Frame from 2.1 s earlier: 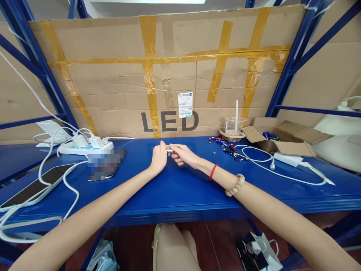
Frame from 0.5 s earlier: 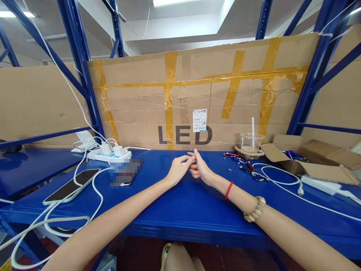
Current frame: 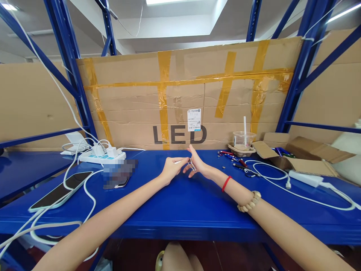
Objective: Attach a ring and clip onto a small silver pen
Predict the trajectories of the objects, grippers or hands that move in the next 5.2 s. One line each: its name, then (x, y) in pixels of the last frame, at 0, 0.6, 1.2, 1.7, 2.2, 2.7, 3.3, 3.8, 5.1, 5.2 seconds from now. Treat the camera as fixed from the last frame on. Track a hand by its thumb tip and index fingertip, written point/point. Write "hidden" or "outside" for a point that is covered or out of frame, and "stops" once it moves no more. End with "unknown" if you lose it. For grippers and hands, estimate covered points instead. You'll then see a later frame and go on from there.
small silver pen with ring and clip: (179, 162) (184, 164) (187, 165) (186, 165) (183, 163) (182, 162) (187, 162) (183, 165) (179, 164) (180, 163)
left hand: (189, 158)/(191, 160) (183, 152)/(189, 156) (188, 154)/(194, 160) (194, 164)/(197, 160) (192, 161)/(194, 157) (192, 159)/(194, 156) (186, 153)/(192, 157) (181, 150)/(187, 157) (171, 149)/(179, 147) (170, 149)/(178, 146)
right hand: (189, 145)/(185, 149) (188, 147)/(176, 159) (192, 147)/(188, 162) (196, 145)/(186, 159) (190, 147)/(186, 162) (191, 144)/(179, 153) (189, 145)/(180, 152) (179, 154)/(179, 161) (179, 159)/(181, 163) (180, 158)/(181, 163)

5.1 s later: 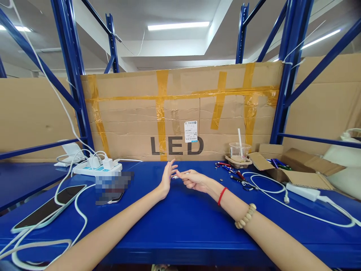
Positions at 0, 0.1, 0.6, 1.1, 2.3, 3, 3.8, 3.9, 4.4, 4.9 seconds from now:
small silver pen with ring and clip: (176, 177) (176, 176) (180, 176) (179, 177) (180, 177) (184, 178) (188, 179) (178, 174) (158, 174) (158, 176)
left hand: (168, 162)/(176, 159) (167, 162)/(175, 159) (166, 162)/(175, 161) (170, 164)/(179, 167) (170, 164)/(179, 169) (184, 177)/(187, 170) (188, 185)/(192, 178) (183, 181)/(182, 173) (172, 175)/(168, 169) (189, 179)/(189, 164)
right hand: (175, 172)/(177, 177) (176, 171)/(178, 176) (178, 171)/(179, 175) (178, 174)/(181, 177) (179, 171)/(185, 176) (179, 170)/(179, 177) (199, 168)/(200, 164) (214, 170)/(217, 167) (227, 170)/(226, 166) (188, 162)/(186, 159)

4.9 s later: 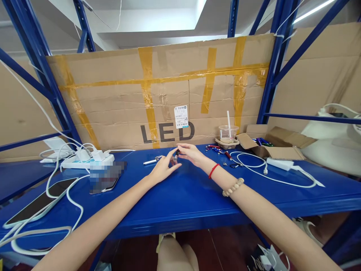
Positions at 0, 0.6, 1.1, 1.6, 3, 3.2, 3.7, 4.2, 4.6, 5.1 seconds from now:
small black pen barrel: (177, 153) (176, 162) (172, 163) (173, 162) (169, 160) stops
left hand: (180, 163)/(179, 149) (179, 166)/(179, 162) (178, 164)/(175, 164) (176, 164)/(178, 164) (173, 161)/(173, 162) stops
right hand: (179, 147)/(176, 144) (174, 160)/(171, 156) (196, 159)/(199, 152) (190, 167)/(188, 165) (171, 158)/(171, 158) (171, 158)/(172, 157) (192, 151)/(195, 149) (204, 154)/(200, 153) (194, 156)/(191, 153) (197, 157)/(195, 155)

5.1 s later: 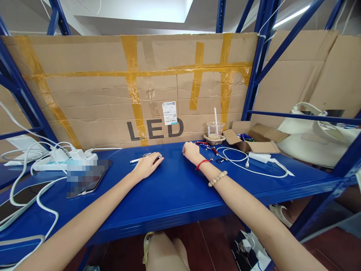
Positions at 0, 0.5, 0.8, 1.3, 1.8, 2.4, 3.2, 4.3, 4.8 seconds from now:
right hand: (186, 153)/(183, 152) (164, 151)/(162, 146) (162, 156)/(159, 150) (168, 149)/(169, 146) (197, 147)/(200, 145) (186, 155)/(184, 151) (162, 155)/(158, 153) unknown

